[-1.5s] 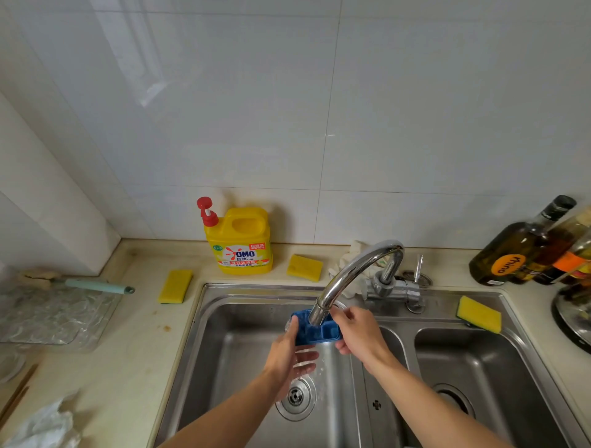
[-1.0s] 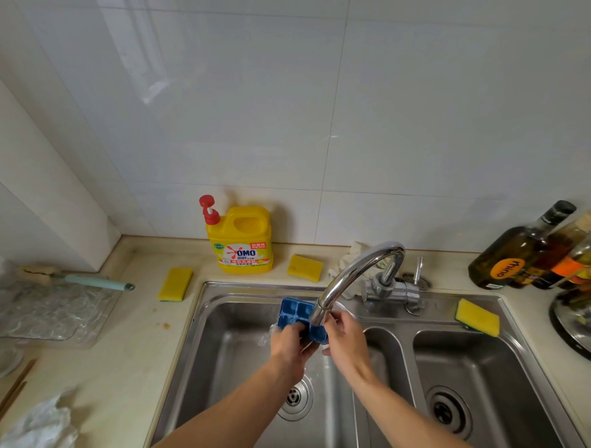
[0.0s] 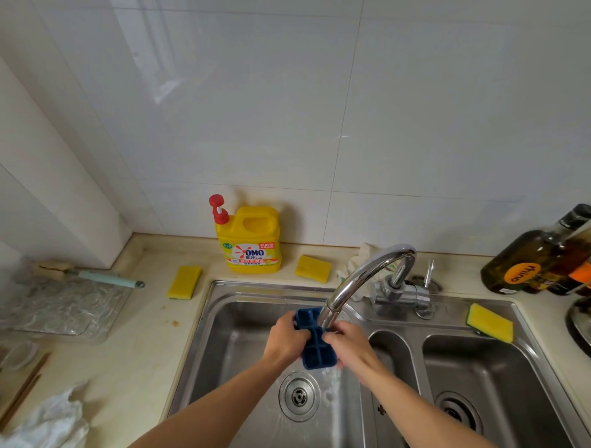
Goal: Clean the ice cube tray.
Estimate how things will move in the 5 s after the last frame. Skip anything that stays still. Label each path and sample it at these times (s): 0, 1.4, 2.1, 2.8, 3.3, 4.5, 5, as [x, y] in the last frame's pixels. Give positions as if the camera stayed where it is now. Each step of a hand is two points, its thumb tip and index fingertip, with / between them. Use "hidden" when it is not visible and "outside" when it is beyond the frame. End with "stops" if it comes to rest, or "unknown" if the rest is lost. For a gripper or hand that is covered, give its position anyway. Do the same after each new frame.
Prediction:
blue ice cube tray: [315, 339] [325, 349] [321, 331] [328, 333] [340, 350] [542, 432] outside
left hand: [305, 334]/[307, 319] [319, 346]/[318, 332] [307, 331]/[314, 325] [311, 333]/[320, 324] [302, 349]/[308, 353] [451, 400]/[458, 413] [476, 410]/[479, 418]
right hand: [326, 337]/[323, 336] [332, 340]/[331, 347] [326, 345]/[330, 333] [352, 320]/[331, 345] [359, 346]/[351, 360] [558, 447]/[555, 419] outside

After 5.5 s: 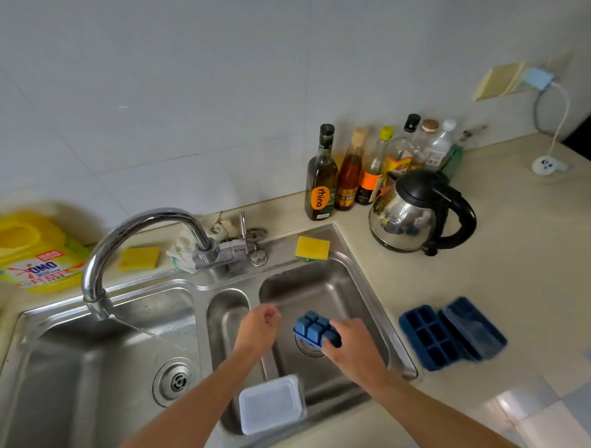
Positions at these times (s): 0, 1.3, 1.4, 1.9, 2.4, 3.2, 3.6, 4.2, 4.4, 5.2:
blue ice cube tray: [318, 331] [435, 326] [434, 328] [427, 334] [423, 329] stops
blue ice cube tray: [475, 328] [475, 328] [475, 328] [472, 323] [463, 299] [193, 348] [175, 341] [129, 338] [125, 330] [136, 326]
translucent plastic tray lid: [477, 326] [477, 326] [477, 326] [472, 321] [463, 297] [199, 342] [182, 335] [138, 334] [135, 326] [193, 315]
left hand: [275, 312]/[279, 314] [412, 301]/[419, 305] [416, 300]/[418, 302] [409, 307]/[409, 309] [400, 298]/[392, 300] [156, 330]/[202, 326] [144, 327]/[180, 327] [129, 313]/[147, 326] [133, 304]/[138, 324] [126, 298]/[141, 316]
right hand: [323, 337]/[330, 337] [482, 314]/[479, 295] [489, 324]/[485, 304] [473, 345]/[473, 308] [459, 318]/[463, 281] [181, 382]/[201, 347] [169, 364]/[185, 339] [103, 345]/[120, 332] [102, 334]/[118, 322] [178, 336]/[202, 313]

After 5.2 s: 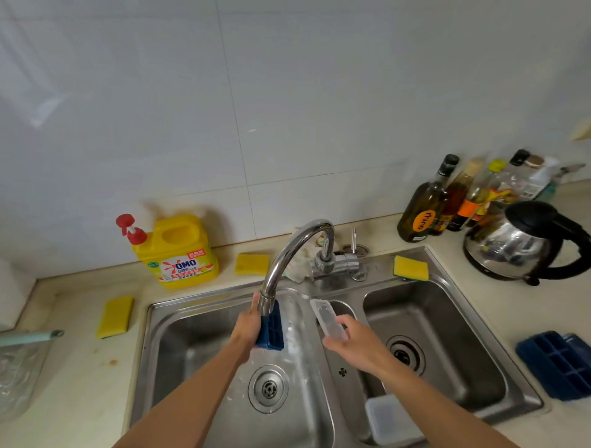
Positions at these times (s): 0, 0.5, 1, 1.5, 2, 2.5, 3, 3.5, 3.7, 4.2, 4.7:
blue ice cube tray: [270, 326] [274, 321] [282, 332] [279, 334] [267, 332] [273, 331] [282, 330] [270, 331] [267, 330] [272, 326] [271, 333]
translucent plastic tray lid: [328, 321] [369, 367] [390, 417] [389, 416] [378, 410] stops
left hand: [260, 299]/[270, 317] [265, 304]/[271, 312] [264, 311]/[274, 319] [260, 312]/[270, 321] [242, 306]/[269, 315] [270, 307]/[286, 315] [267, 331]/[277, 323] [249, 326]/[256, 321] [247, 324]/[244, 309] [273, 336]/[275, 326] [258, 330]/[265, 320]
right hand: [323, 338]/[331, 320] [395, 387]/[379, 354] [426, 436]/[398, 391] [420, 435]/[390, 387] [346, 387]/[339, 332] [284, 340]/[281, 337] [292, 321]/[296, 330] [287, 336]/[280, 335] [283, 329]/[277, 332] [292, 323]/[289, 327] [279, 328]/[275, 326]

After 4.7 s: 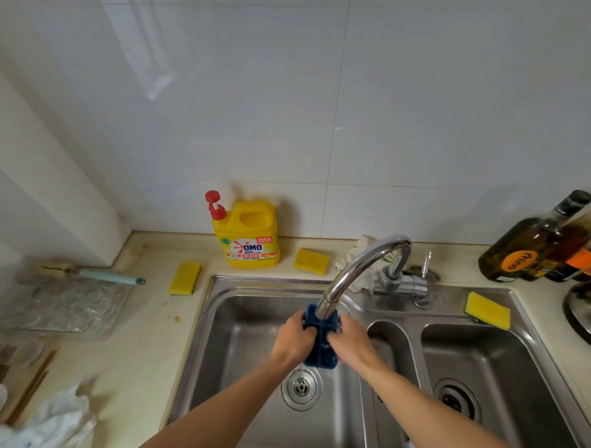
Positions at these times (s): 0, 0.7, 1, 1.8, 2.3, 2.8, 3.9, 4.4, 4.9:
blue ice cube tray: [321, 336] [321, 345] [320, 343] [329, 335] [328, 337] [327, 328] [332, 331] [319, 324] [327, 327]
left hand: [309, 330]/[318, 321] [310, 332]/[319, 323] [309, 331]/[317, 324] [320, 334]/[327, 319] [318, 320]/[324, 325] [319, 313]/[320, 307] [317, 342]/[330, 332] [311, 320]/[315, 323] [313, 323]/[318, 314]
right hand: [330, 334]/[326, 331] [334, 322]/[328, 321] [332, 323]/[328, 323] [338, 329]/[337, 334] [330, 332]/[337, 331] [339, 334]/[333, 332] [340, 332]/[334, 321] [326, 321]/[334, 309] [347, 325]/[341, 321]

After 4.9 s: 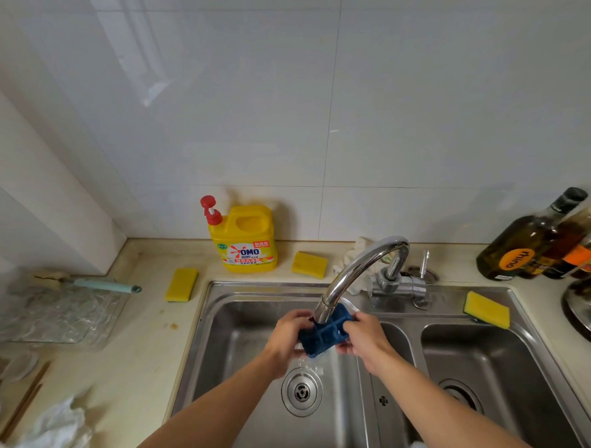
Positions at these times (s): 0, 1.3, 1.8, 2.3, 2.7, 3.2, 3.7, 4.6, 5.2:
blue ice cube tray: [326, 331] [344, 335] [337, 332] [322, 332] [314, 328] [338, 336] [332, 335] [351, 335] [314, 352]
left hand: [312, 328]/[317, 318] [302, 308]/[333, 323] [299, 309]/[333, 321] [300, 312]/[311, 314] [289, 308]/[299, 312] [321, 324]/[332, 331] [315, 309]/[319, 314] [330, 314]/[336, 321] [288, 325]/[293, 326]
right hand: [346, 328]/[340, 325] [363, 309]/[355, 318] [358, 306]/[349, 309] [343, 313]/[331, 329] [336, 308]/[318, 325] [365, 310]/[354, 321] [353, 316]/[341, 331] [376, 311]/[361, 341] [323, 340]/[324, 355]

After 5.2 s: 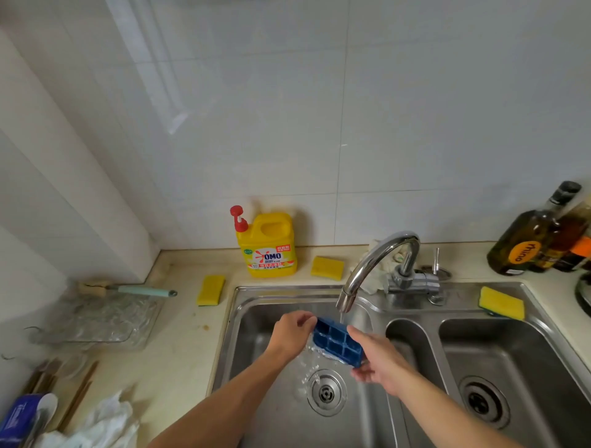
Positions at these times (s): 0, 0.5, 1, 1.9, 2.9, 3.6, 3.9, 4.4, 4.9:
blue ice cube tray: [338, 342] [423, 304] [517, 354] outside outside outside outside outside outside
left hand: [313, 318]/[317, 319] [357, 339]/[361, 349] [408, 345]/[410, 355] [508, 392]/[520, 399] [559, 367]/[566, 357] outside outside outside outside
right hand: [346, 330]/[347, 345] [423, 313]/[436, 298] [507, 370]/[524, 350] [583, 434]/[580, 413] outside outside outside outside outside

